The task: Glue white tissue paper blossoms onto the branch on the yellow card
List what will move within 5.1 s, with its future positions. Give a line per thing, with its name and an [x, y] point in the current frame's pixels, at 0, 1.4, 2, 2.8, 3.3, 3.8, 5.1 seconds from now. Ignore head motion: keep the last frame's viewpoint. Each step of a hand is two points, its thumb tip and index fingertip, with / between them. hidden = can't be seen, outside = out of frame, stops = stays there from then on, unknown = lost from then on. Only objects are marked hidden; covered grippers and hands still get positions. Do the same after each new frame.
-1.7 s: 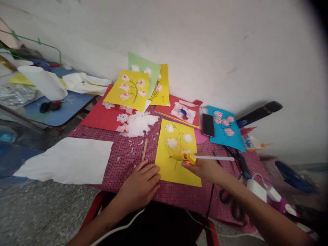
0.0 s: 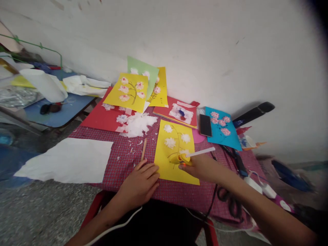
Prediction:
yellow hot glue gun: [183, 159] [217, 159] [206, 155] [208, 158] stops
wooden craft stick: [144, 150] [144, 150] [144, 150] [144, 150] [143, 154] [147, 154] [188, 185]
small white tissue paper piece: hidden hidden hidden hidden [121, 129] [131, 142] [161, 178]
left hand: [158, 184]/[162, 178] [158, 183]/[163, 178] [158, 183]/[163, 178] [131, 130]/[128, 128] [123, 131]/[122, 133] [133, 143]/[127, 144] [161, 180]/[164, 177]
right hand: [181, 165]/[181, 162] [214, 159]/[211, 166] [207, 160]/[212, 163] [192, 186]/[191, 184] [148, 154]/[146, 155] [150, 151]/[145, 151] [178, 184]/[175, 184]

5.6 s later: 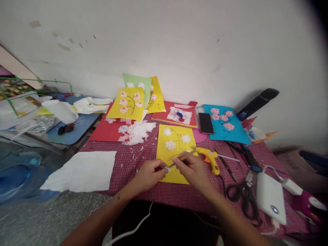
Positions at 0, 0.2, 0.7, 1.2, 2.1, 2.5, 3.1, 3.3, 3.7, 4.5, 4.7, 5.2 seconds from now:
wooden craft stick: [181, 159] [178, 147] [170, 142] [172, 143] [173, 146] [174, 145] [174, 147] [175, 147] [175, 146] [177, 146] [177, 146] [180, 146]
small white tissue paper piece: [167, 168] [167, 159] hidden hidden [168, 157] [168, 157] [168, 157] hidden hidden hidden hidden [169, 156]
left hand: [167, 169]/[168, 173] [167, 161]/[168, 162] [166, 154]/[166, 158] [167, 155]/[168, 159] [163, 157]/[166, 159] [166, 159]/[168, 157] [164, 156]/[167, 158] stops
right hand: [174, 160]/[177, 166] [170, 149]/[169, 151] [168, 147]/[170, 152] [170, 148]/[171, 153] [170, 150]/[170, 155] [170, 150]/[169, 153] [171, 150]/[170, 154] [171, 151]/[170, 154] [171, 150]/[170, 154] [173, 149]/[174, 153] [173, 149]/[174, 153] [176, 147]/[176, 151]

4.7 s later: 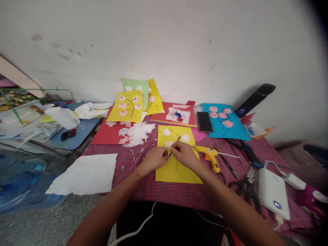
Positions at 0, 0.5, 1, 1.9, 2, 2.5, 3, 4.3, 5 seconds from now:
wooden craft stick: [175, 146] [178, 145] [182, 149] [172, 147] [173, 148] [178, 149] [180, 149] [182, 160] [190, 172]
left hand: [166, 155]/[166, 158] [165, 156]/[166, 158] [165, 156]/[166, 158] [166, 155]/[165, 159] [166, 155]/[165, 159] [165, 156]/[167, 158] [164, 156]/[167, 156] [168, 155]/[168, 155] [137, 150]/[139, 151]
right hand: [172, 148]/[173, 153] [175, 147]/[175, 151] [180, 147]/[179, 150] [169, 152]/[169, 156] [170, 151]/[170, 156] [176, 148]/[176, 152] [178, 146]/[178, 151] [180, 159]/[177, 158] [188, 174]/[186, 172]

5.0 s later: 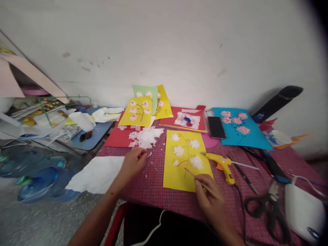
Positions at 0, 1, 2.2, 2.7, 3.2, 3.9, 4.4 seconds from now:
wooden craft stick: [200, 181] [199, 184] [187, 190] [181, 166] hidden hidden [182, 162]
small white tissue paper piece: hidden [133, 143] [172, 185] hidden hidden hidden [176, 162]
left hand: [146, 154]/[147, 155] [131, 145]/[130, 148] [170, 187]/[175, 186] [175, 168]/[175, 172] [174, 163]/[174, 167] stops
right hand: [198, 183]/[195, 180] [196, 184]/[194, 182] [185, 192]/[181, 190] [175, 164]/[173, 167] [175, 160]/[175, 162] [175, 160]/[175, 162] [178, 161]/[177, 164]

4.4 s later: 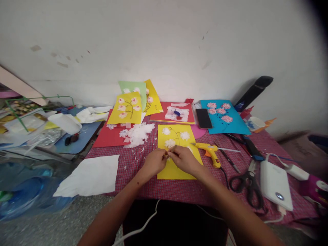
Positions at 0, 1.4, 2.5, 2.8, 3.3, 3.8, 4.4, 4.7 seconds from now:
wooden craft stick: [173, 154] [187, 149] [178, 153] [178, 153] [177, 154] [180, 154] [182, 153] [187, 153]
right hand: [169, 153]/[168, 156] [186, 147]/[186, 152] [176, 152]/[175, 154] [177, 152]/[175, 155] [176, 153]/[174, 155] [177, 153]/[176, 158] [180, 151]/[181, 154] [187, 151]/[187, 155]

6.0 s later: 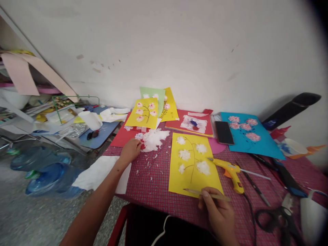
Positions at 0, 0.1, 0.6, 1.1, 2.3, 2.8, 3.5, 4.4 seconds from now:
wooden craft stick: [206, 194] [207, 193] [204, 193] [202, 192] [198, 160] [195, 156] [193, 157] [195, 161]
small white tissue paper piece: [142, 144] [140, 143] [174, 179] [176, 184] [190, 162] [189, 164] hidden hidden
left hand: [141, 144]/[141, 147] [138, 144]/[139, 147] [173, 177]/[173, 180] [175, 183]/[176, 183] [187, 166]/[186, 170] [185, 167]/[184, 169] [186, 166]/[182, 168] [182, 167]/[184, 167]
right hand: [203, 193]/[201, 194] [205, 194]/[203, 193] [200, 194]/[197, 189] [199, 193]/[196, 189] [195, 163]/[194, 165] [191, 159]/[192, 164] [190, 162]/[190, 165] [192, 162]/[191, 165]

